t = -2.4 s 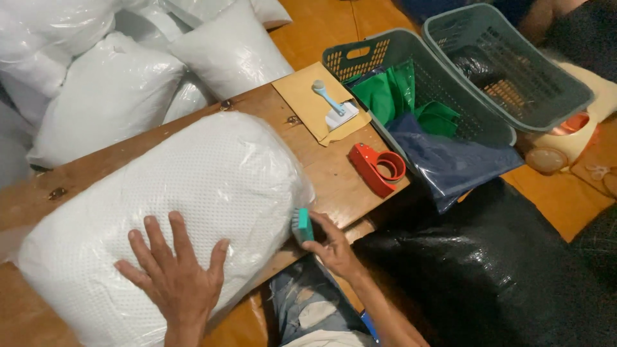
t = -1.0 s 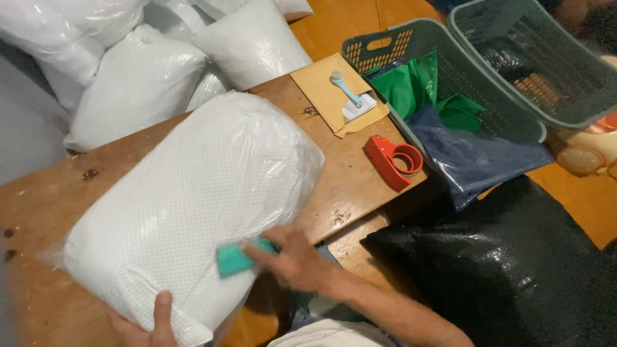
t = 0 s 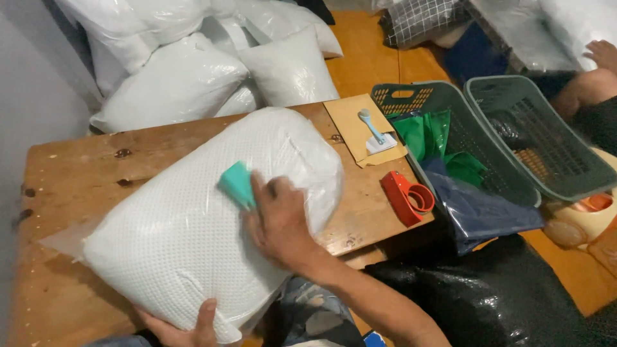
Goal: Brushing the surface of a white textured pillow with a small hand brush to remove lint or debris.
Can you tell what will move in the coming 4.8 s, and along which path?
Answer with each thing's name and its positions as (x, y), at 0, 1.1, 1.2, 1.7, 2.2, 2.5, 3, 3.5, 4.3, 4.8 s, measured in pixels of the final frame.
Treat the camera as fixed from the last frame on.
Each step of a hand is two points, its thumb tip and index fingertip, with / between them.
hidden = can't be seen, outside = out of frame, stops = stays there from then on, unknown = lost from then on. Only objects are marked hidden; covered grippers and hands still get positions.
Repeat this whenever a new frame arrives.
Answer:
white textured pillow in clear plastic: (217, 217) (218, 230) (218, 230) (221, 225) (220, 226) (215, 224) (215, 215) (228, 197) (243, 179) (238, 185)
teal hand brush: (241, 188) hidden hidden (224, 127) (184, 171) (154, 229) (250, 150) (296, 162) (252, 298) (240, 301)
left hand: (210, 302)/(135, 298) (228, 311)/(153, 312) (229, 310)/(154, 311) (231, 312)/(153, 317) (220, 308)/(149, 308) (195, 315)/(143, 300) (168, 307)/(135, 291) (188, 272)/(155, 268) (209, 270)/(209, 250) (194, 272)/(215, 255)
right hand: (254, 203)/(260, 173) (276, 106)/(282, 102) (239, 121)/(248, 120) (227, 142)/(230, 130) (211, 188)/(196, 164) (187, 239)/(169, 211) (252, 177)/(252, 149) (291, 186)/(306, 156) (265, 293)/(268, 270) (256, 304)/(251, 278)

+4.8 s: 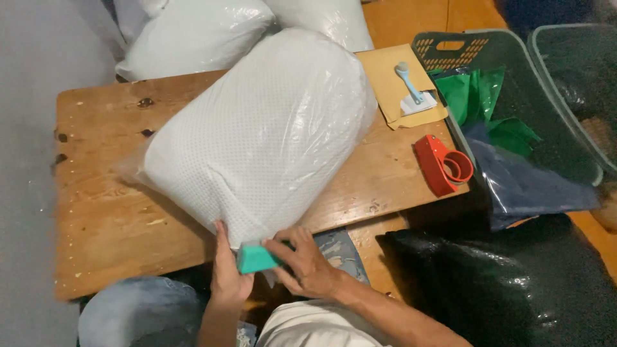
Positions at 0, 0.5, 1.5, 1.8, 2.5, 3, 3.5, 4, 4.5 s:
white textured pillow in clear plastic: (262, 140) (264, 147) (262, 138) (261, 139) (270, 150) (274, 146) (267, 144) (271, 149) (269, 149)
teal hand brush: (260, 257) (199, 202) (270, 261) (253, 196) (169, 154) (157, 169) (299, 261) (229, 202) (253, 206)
left hand: (217, 224)/(238, 210) (186, 246)/(224, 215) (288, 278)/(262, 228) (265, 209)/(239, 179) (169, 156)/(170, 147) (158, 178)/(135, 163) (298, 273)/(290, 249) (236, 216)/(214, 189) (269, 224)/(251, 199)
right hand: (276, 262)/(272, 236) (228, 201)/(204, 191) (273, 279)/(260, 242) (263, 121)/(264, 92) (259, 128)/(263, 101) (267, 124)/(270, 100) stops

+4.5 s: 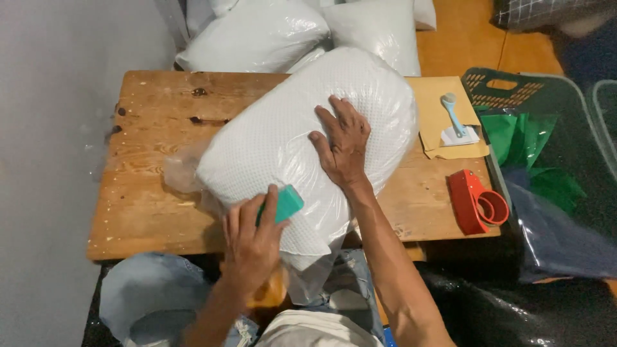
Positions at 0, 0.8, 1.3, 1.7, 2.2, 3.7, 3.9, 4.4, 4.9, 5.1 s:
white textured pillow in clear plastic: (307, 154) (319, 142) (314, 144) (313, 143) (308, 149) (282, 122) (291, 135) (316, 173) (335, 216) (322, 170)
teal hand brush: (282, 205) (304, 248) (438, 128) (304, 237) (384, 166) (433, 110) (298, 159) (461, 110) (476, 210) (450, 169)
left hand: (294, 227)/(282, 198) (310, 264)/(295, 230) (291, 240)/(269, 192) (272, 229)/(253, 183) (269, 223)/(250, 178) (239, 189)/(200, 164) (253, 216)/(214, 189) (241, 259)/(207, 230) (238, 265)/(210, 242) (236, 229)/(209, 213)
right hand: (314, 132)/(318, 111) (316, 271)/(308, 240) (429, 139)/(442, 130) (317, 241)/(322, 220) (373, 181)/(389, 164) (429, 119)/(436, 111) (307, 184)/(328, 144) (458, 117)/(466, 106) (458, 216)/(459, 213) (435, 174)/(437, 172)

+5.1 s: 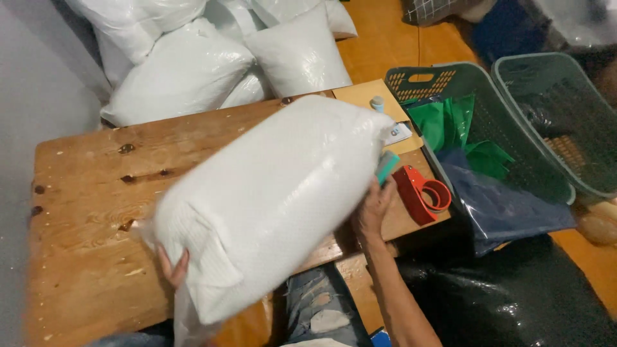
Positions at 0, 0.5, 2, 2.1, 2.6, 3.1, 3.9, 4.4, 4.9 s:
white textured pillow in clear plastic: (270, 198) (260, 186) (269, 193) (265, 193) (268, 195) (266, 192) (264, 196) (237, 209) (234, 208)
teal hand brush: (387, 169) (275, 218) (261, 223) (301, 175) (238, 242) (257, 225) (389, 148) (374, 147) (319, 123)
left hand: (200, 278)/(167, 268) (184, 298)/(160, 223) (240, 294)/(192, 268) (240, 296)/(192, 269) (231, 287)/(199, 274) (232, 287)/(176, 281) (220, 268)/(217, 267) (159, 279)/(97, 281) (247, 279)/(164, 258)
right hand: (374, 177)/(376, 174) (281, 236)/(294, 201) (271, 239)/(261, 218) (304, 194)/(301, 169) (258, 251)/(238, 232) (275, 236)/(263, 214) (378, 164)/(394, 146) (369, 164)/(380, 143) (316, 146)/(317, 123)

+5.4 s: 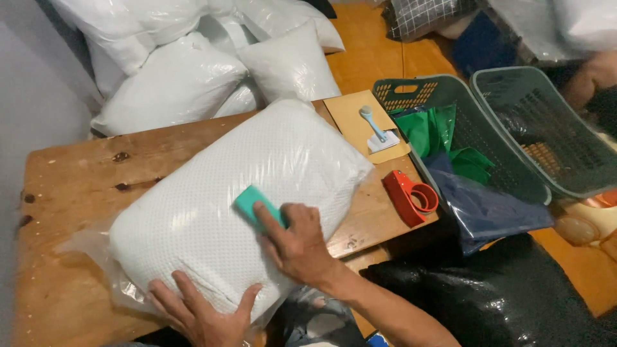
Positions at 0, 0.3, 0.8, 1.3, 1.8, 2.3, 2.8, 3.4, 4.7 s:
white textured pillow in clear plastic: (236, 207) (241, 210) (235, 216) (240, 212) (243, 228) (251, 214) (252, 222) (250, 231) (245, 225)
teal hand brush: (258, 209) (210, 263) (317, 116) (133, 310) (288, 97) (122, 209) hidden hidden (303, 130)
left hand: (254, 287)/(174, 276) (245, 293)/(172, 285) (260, 292)/(175, 283) (252, 303)/(155, 309) (257, 305)/(163, 304) (258, 308)/(168, 307) (263, 308)/(183, 305) (260, 308)/(175, 309) (231, 312)/(171, 310)
right hand: (266, 232)/(263, 205) (233, 271)/(211, 255) (313, 133)/(321, 118) (153, 321)/(130, 306) (294, 104)/(293, 106) (150, 231)/(130, 210) (232, 145)/(234, 148) (270, 121)/(275, 115) (307, 151)/(304, 130)

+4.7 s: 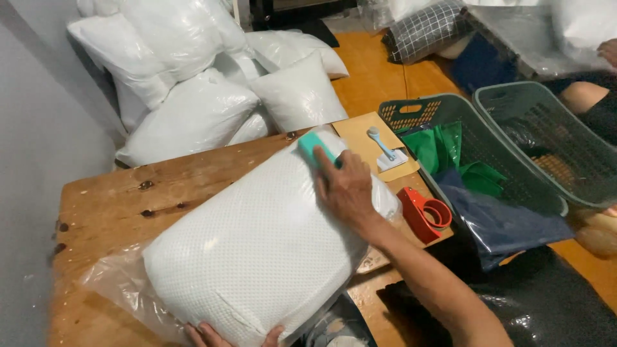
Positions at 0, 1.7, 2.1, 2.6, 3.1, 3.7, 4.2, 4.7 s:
white textured pillow in clear plastic: (265, 243) (275, 236) (273, 231) (277, 228) (271, 224) (268, 233) stops
teal hand brush: (318, 151) (361, 184) (336, 200) (276, 309) (232, 314) (187, 295) (160, 278) (206, 325)
left hand: (255, 329)/(198, 327) (288, 313)/(205, 311) (284, 316)/(209, 301) (238, 332)/(214, 303) (242, 327)/(207, 307) (248, 322)/(205, 306) (249, 325)/(208, 310) outside/(174, 322)
right hand: (322, 171)/(318, 151) (359, 198)/(378, 176) (337, 212)/(348, 194) (290, 328)/(289, 297) (249, 330)/(243, 299) (210, 301)/(194, 280) (182, 281)/(165, 264) (231, 315)/(210, 309)

